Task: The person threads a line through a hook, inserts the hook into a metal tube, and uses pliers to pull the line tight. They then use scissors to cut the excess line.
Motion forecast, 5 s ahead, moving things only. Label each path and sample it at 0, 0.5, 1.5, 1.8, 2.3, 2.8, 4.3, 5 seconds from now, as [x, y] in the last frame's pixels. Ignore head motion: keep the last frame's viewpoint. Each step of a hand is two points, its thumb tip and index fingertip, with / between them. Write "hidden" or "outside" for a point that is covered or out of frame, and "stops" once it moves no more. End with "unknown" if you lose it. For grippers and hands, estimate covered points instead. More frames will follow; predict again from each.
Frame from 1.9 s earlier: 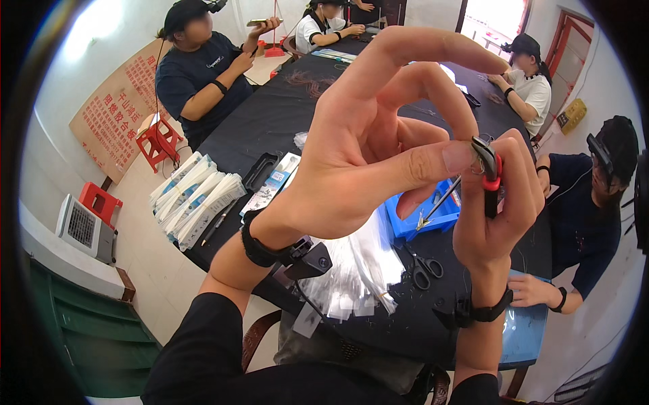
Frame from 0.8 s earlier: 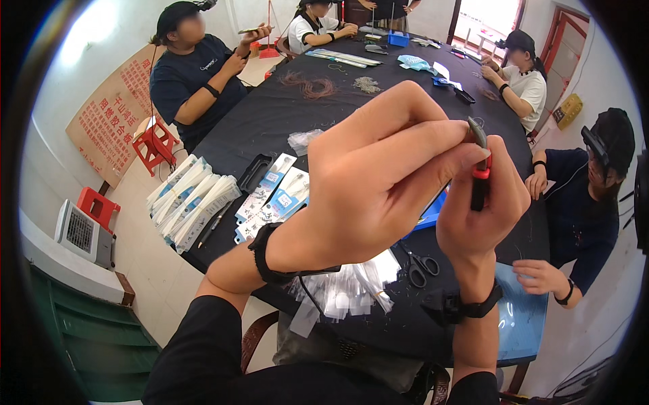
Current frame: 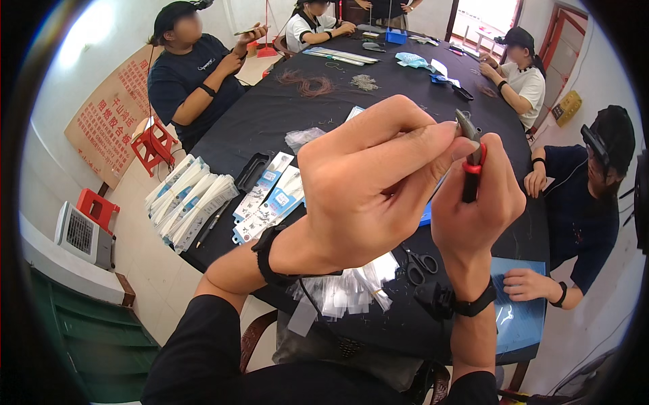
small fishing hook with line: [462, 117] [456, 118] [463, 99] [455, 114] [445, 125] [439, 124] [449, 141] [453, 133]
left hand: [447, 144]/[450, 129] [446, 144]/[443, 122] [428, 99]/[443, 89] [435, 107]/[454, 98] [430, 112]/[436, 104] [426, 113]/[426, 107] [431, 134]/[418, 105] [435, 131]/[427, 104]
right hand: [457, 151]/[468, 143] [458, 153]/[468, 137] [450, 145]/[461, 148] [453, 148]/[464, 157] [448, 159]/[460, 173] [447, 160]/[463, 177] [453, 159]/[481, 164] [458, 156]/[478, 158]

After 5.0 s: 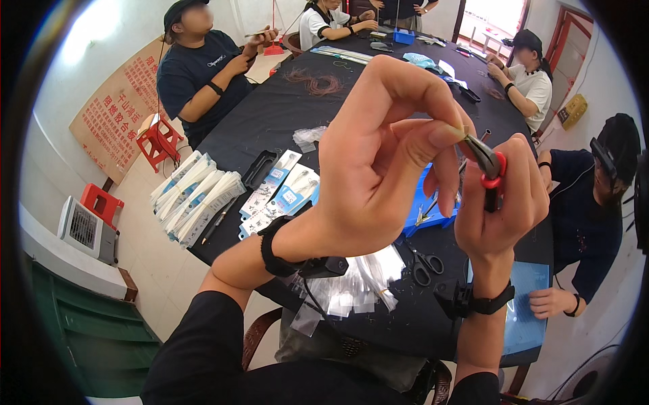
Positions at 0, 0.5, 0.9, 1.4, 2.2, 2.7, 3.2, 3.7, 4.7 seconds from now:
left hand: [450, 133]/[442, 106] [461, 139]/[451, 122] [464, 141]/[456, 122] [463, 137]/[461, 123] [462, 135]/[458, 117] [451, 117]/[441, 100] [438, 117]/[450, 113] [451, 118]/[447, 102] [456, 130]/[452, 103]
right hand: [468, 158]/[487, 160] [462, 148]/[485, 167] [464, 146]/[484, 164] [467, 146]/[486, 164] [462, 151]/[481, 159] [473, 155]/[488, 152] [471, 188]/[479, 190] [470, 188]/[481, 191] [469, 185]/[480, 184]

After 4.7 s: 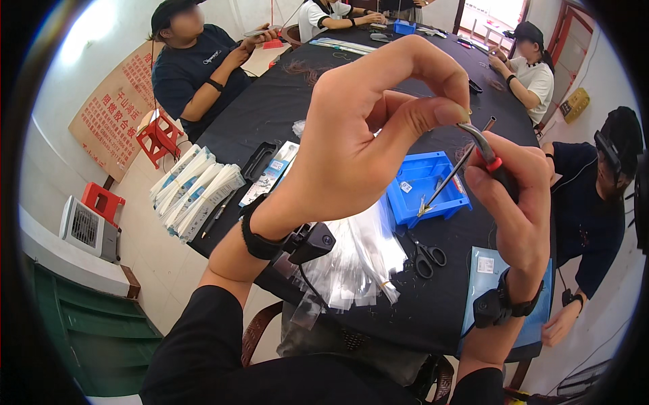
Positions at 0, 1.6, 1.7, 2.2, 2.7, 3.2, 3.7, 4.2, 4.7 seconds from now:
red-handled bent-nose pliers: [492, 162] [490, 147] [478, 150] [460, 144] [482, 138] [472, 140] [471, 140] [459, 138] [446, 154]
small fishing hook with line: [459, 124] [468, 91] [469, 92] [459, 82] [464, 78] [444, 84] [440, 86] [431, 70] [428, 60]
left hand: [459, 113]/[454, 86] [457, 96]/[457, 71] [472, 118]/[470, 73] [459, 114]/[464, 94] [443, 76]/[430, 108] [423, 74]/[418, 130] [431, 80]/[408, 135] [420, 74]/[425, 125] [420, 73]/[420, 126]
right hand: [473, 173]/[485, 172] [459, 161]/[455, 158] [454, 160]/[450, 177] [445, 158]/[443, 190] [454, 141]/[453, 141] [456, 149]/[467, 141] [453, 150]/[465, 158] [436, 141]/[430, 158] [439, 139]/[435, 184]

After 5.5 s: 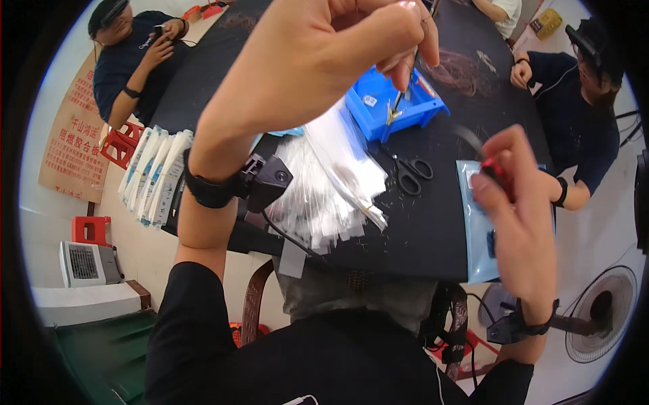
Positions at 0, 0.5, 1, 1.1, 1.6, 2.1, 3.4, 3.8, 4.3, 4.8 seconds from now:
red-handled bent-nose pliers: [490, 166] [450, 203] [457, 201] stops
black scissors: [406, 168] [406, 168] [406, 168] [400, 164] [425, 168] [453, 152] [465, 153] [464, 147] [465, 144] [475, 141]
small fishing hook with line: hidden hidden hidden hidden [412, 57] [412, 63] [454, 95] [454, 92] [457, 95] [450, 92]
left hand: [415, 13]/[398, 72] [395, 31]/[376, 77] [392, 36]/[367, 82] [403, 37]/[357, 84] [405, 37]/[366, 99] [410, 48]/[362, 100] [436, 95]/[424, 117] [435, 101]/[423, 118] [439, 102]/[419, 117] [431, 94]/[418, 112]
right hand: [477, 183]/[483, 167] [448, 213]/[458, 200] [416, 191]/[418, 172] [417, 187]/[418, 171] [438, 192]/[449, 177] [471, 177]/[446, 147] [415, 182]/[450, 141] [414, 175]/[454, 131] [425, 172]/[456, 132] [422, 181]/[464, 135]

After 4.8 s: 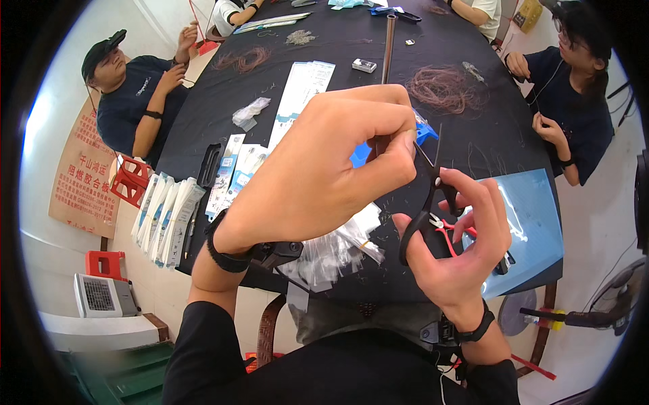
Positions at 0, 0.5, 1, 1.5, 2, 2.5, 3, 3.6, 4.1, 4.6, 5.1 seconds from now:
black scissors: [434, 190] [431, 187] [428, 189] [427, 188] [428, 189] [429, 189] [429, 188] [428, 189] [463, 185] [477, 176] [461, 173]
small fishing hook with line: [415, 135] [422, 138] [425, 141] [424, 141] [425, 142] [426, 145] [425, 143] [425, 144] [424, 135] [416, 121] [422, 115]
left hand: [395, 141]/[386, 159] [400, 149]/[395, 162] [403, 153]/[392, 169] [404, 154]/[392, 173] [405, 154]/[391, 175] [404, 154]/[393, 176] [406, 154]/[393, 174] [407, 152]/[395, 175] [411, 144]/[397, 179] [407, 105]/[374, 166] [404, 101]/[383, 170]
right hand: [404, 219]/[440, 170] [399, 219]/[433, 173] [399, 220]/[432, 175] [403, 218]/[432, 170] [400, 218]/[429, 173] [399, 224]/[426, 178] [399, 217]/[428, 174] [405, 215]/[428, 177] [429, 194]/[446, 170] [447, 183]/[455, 164] [418, 196]/[432, 161]

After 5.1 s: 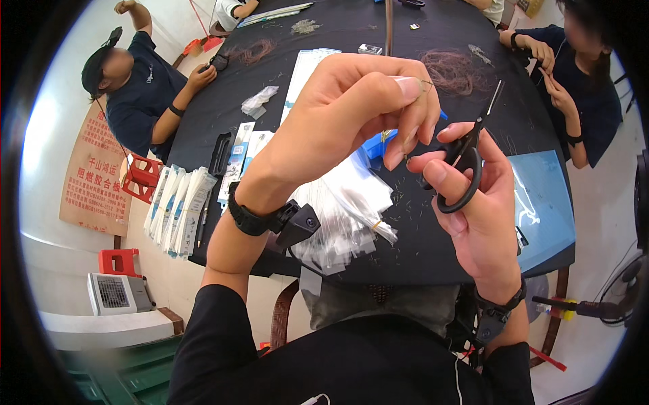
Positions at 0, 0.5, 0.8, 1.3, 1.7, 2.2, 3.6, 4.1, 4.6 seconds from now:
red-handled bent-nose pliers: [456, 208] [456, 208] [456, 208] [456, 208] [456, 208] [456, 208] [456, 208] [456, 208] [465, 198]
black scissors: [469, 145] [463, 146] [482, 149] [494, 151] [497, 143] [449, 191] [410, 187] stops
small fishing hook with line: [426, 85] [435, 97] [420, 156] [435, 152] [442, 147] [436, 134] [427, 113] [431, 119] [433, 120]
left hand: [407, 71]/[391, 141] [425, 104]/[420, 144] [437, 118]/[426, 129] [424, 151]/[428, 143] [420, 149]/[429, 140] [410, 134]/[420, 125] [407, 118]/[416, 111] [409, 122]/[413, 117] [409, 125]/[417, 118]
right hand: [428, 167]/[440, 135] [421, 167]/[437, 137] [425, 165]/[451, 134] [438, 157]/[469, 130] [457, 148]/[471, 129] [438, 197]/[454, 195] outside [456, 225]/[470, 192] [467, 214]/[473, 201]

